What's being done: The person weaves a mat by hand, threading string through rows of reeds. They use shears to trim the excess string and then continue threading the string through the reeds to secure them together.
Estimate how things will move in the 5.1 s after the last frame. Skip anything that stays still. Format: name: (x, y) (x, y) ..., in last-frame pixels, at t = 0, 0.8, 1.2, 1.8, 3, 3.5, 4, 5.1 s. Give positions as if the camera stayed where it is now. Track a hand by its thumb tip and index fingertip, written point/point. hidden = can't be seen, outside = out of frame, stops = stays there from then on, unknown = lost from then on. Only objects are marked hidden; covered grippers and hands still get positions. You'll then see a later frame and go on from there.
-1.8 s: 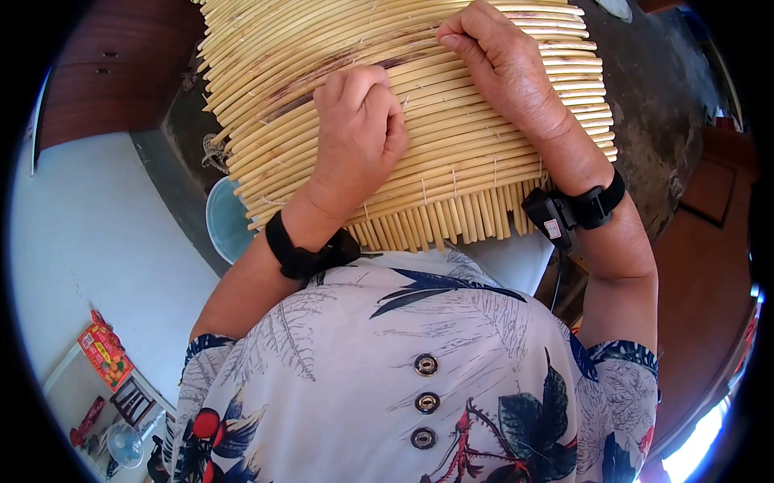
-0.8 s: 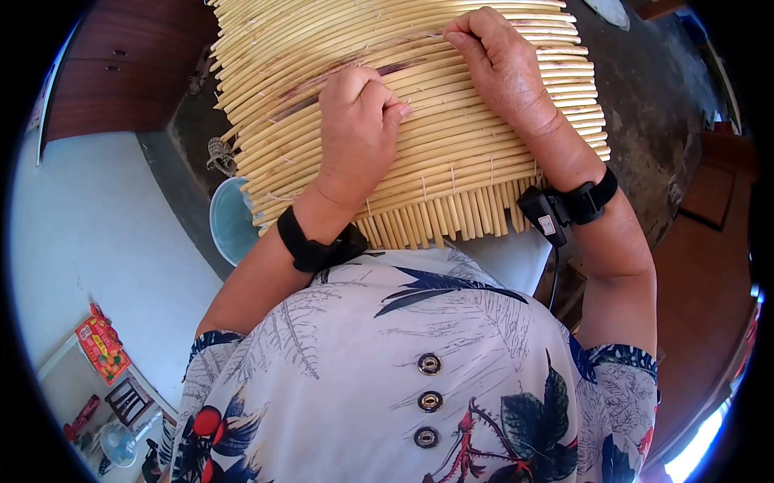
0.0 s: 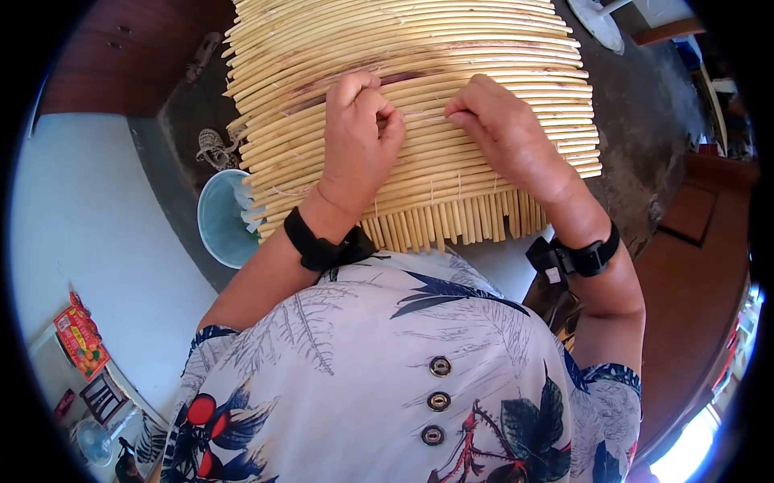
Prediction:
woven reed mat: (402, 54) (388, 56) (389, 59) (377, 56) (363, 54) (370, 53) (373, 54) (389, 49)
needle with white string: (440, 116) (413, 114) (414, 112) (403, 113) (433, 107) (427, 104) (418, 108) (454, 107)
left hand: (396, 109)/(387, 108) (380, 112)/(379, 101) (362, 111)/(373, 95) (362, 115)/(373, 98) (401, 115)/(396, 109) (386, 112)/(381, 102) (394, 119)/(389, 101) (414, 111)/(406, 100)
right hand: (453, 111)/(457, 105) (431, 109)/(432, 102) (429, 98)/(439, 94) (416, 108)/(440, 104) (441, 99)/(457, 100) (438, 96)/(444, 89) (433, 98)/(434, 94) (461, 105)/(469, 105)

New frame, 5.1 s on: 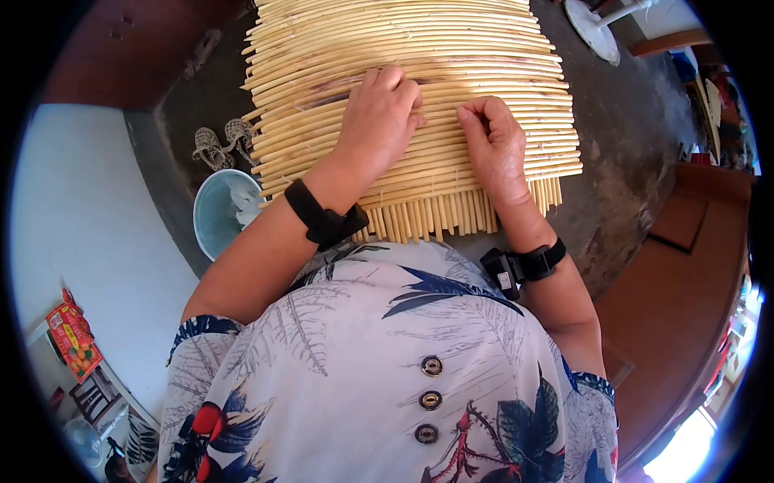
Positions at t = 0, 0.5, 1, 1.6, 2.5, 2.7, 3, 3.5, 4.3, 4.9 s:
woven reed mat: (399, 58) (413, 54) (411, 57) (403, 59) (394, 50) (387, 45) (350, 64) (339, 65) (379, 49) (385, 47)
needle with white string: (453, 111) (457, 109) (444, 107) (434, 104) (447, 148) (451, 141) (427, 141) (398, 174) (379, 195) (457, 118)
left hand: (418, 114)/(412, 103) (411, 106)/(415, 94) (405, 108)/(403, 103) (402, 104)/(396, 102) (268, 50)/(262, 48) (256, 57)/(277, 52) (253, 85)/(271, 71) (296, 215)/(320, 206) (408, 131)/(444, 106) (409, 134)/(438, 109)
right hand: (459, 109)/(466, 109) (464, 108)/(470, 108) (453, 105)/(459, 102) (444, 98)/(448, 91) (454, 144)/(459, 139) (462, 139)/(465, 137) (436, 142)/(440, 133) (405, 169)/(412, 162) (396, 191)/(400, 189) (462, 118)/(466, 122)

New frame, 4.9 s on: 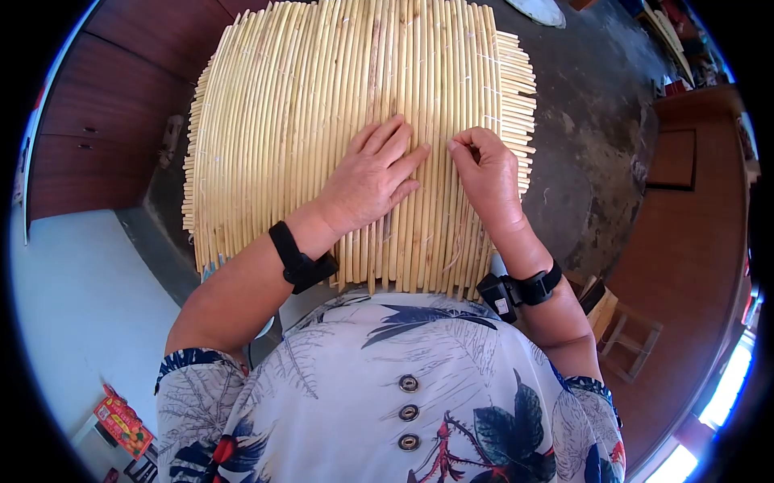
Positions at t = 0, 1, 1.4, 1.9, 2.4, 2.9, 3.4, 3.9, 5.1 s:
woven reed mat: (351, 109) hidden hidden (341, 112) (342, 113) (334, 114) (324, 117) (324, 123) (331, 119)
needle with white string: (447, 142) (434, 135) (437, 134) (435, 136) (435, 134) (427, 143) (422, 144) (426, 151) (432, 134)
right hand: (453, 140)/(458, 142) (442, 137)/(446, 139) (444, 135)/(448, 137) (443, 135)/(447, 139) (442, 132)/(448, 133) (433, 136)/(435, 138) (428, 134)/(432, 136) (429, 149)/(431, 149) (436, 135)/(440, 134)

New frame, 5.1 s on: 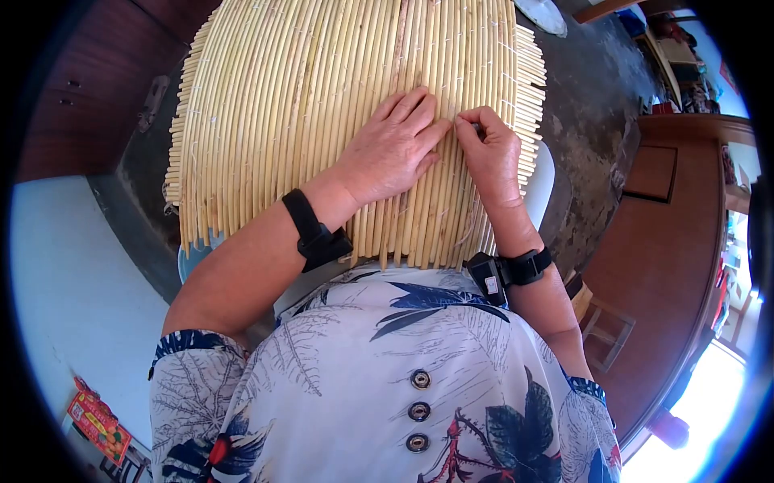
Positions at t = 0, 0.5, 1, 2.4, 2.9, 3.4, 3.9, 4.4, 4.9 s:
needle with white string: (455, 117) (454, 118) (454, 118) (451, 119) (453, 140) (456, 118) (454, 117) (445, 125) (473, 136)

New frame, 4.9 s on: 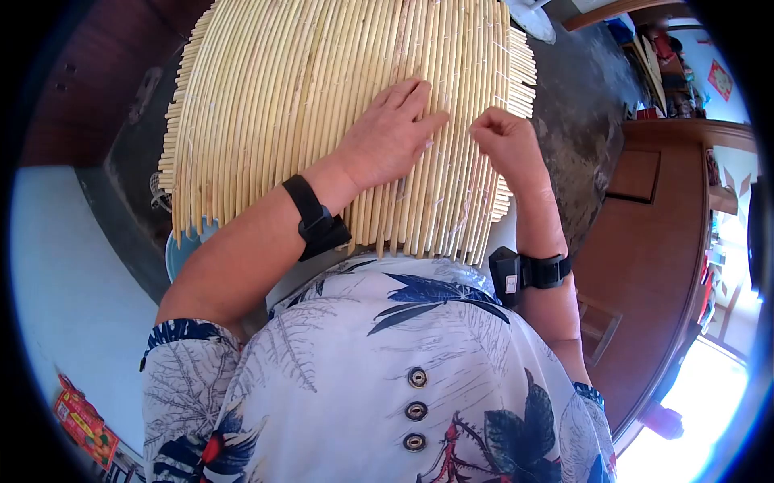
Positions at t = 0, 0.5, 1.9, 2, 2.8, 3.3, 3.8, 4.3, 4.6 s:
needle with white string: (468, 129) (447, 114) (447, 115) (447, 114) (447, 115) (445, 115) (452, 133) (448, 114) (445, 115)
right hand: (474, 121)/(475, 125) (451, 111)/(455, 113) (452, 113)/(454, 113) (452, 112)/(454, 114) (452, 113)/(454, 114) (451, 108)/(452, 113) (458, 130)/(458, 137) (453, 113)/(454, 116) (451, 113)/(452, 116)

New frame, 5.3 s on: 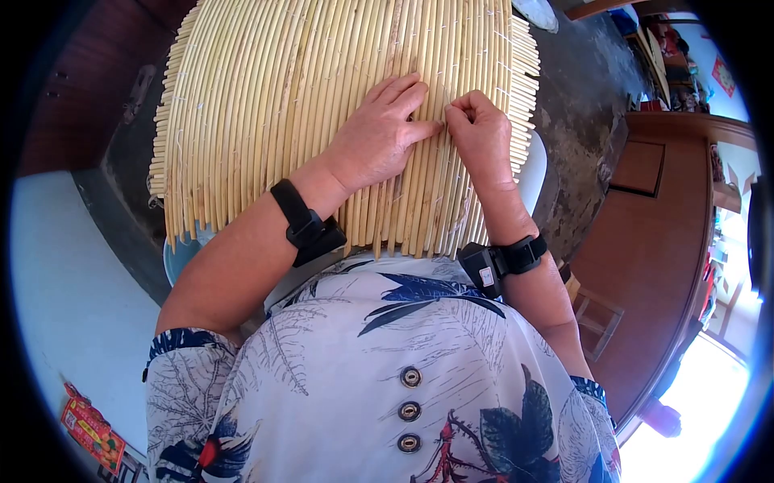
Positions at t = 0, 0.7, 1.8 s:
woven reed mat: (342, 72) (341, 74) (372, 89)
needle with white string: (445, 107) (439, 121) (527, 132)
left hand: (409, 128)/(437, 122) (407, 129)/(433, 116) (430, 148)/(443, 92)
right hand: (451, 105)/(453, 108) (447, 115)/(448, 115) (534, 137)/(534, 136)

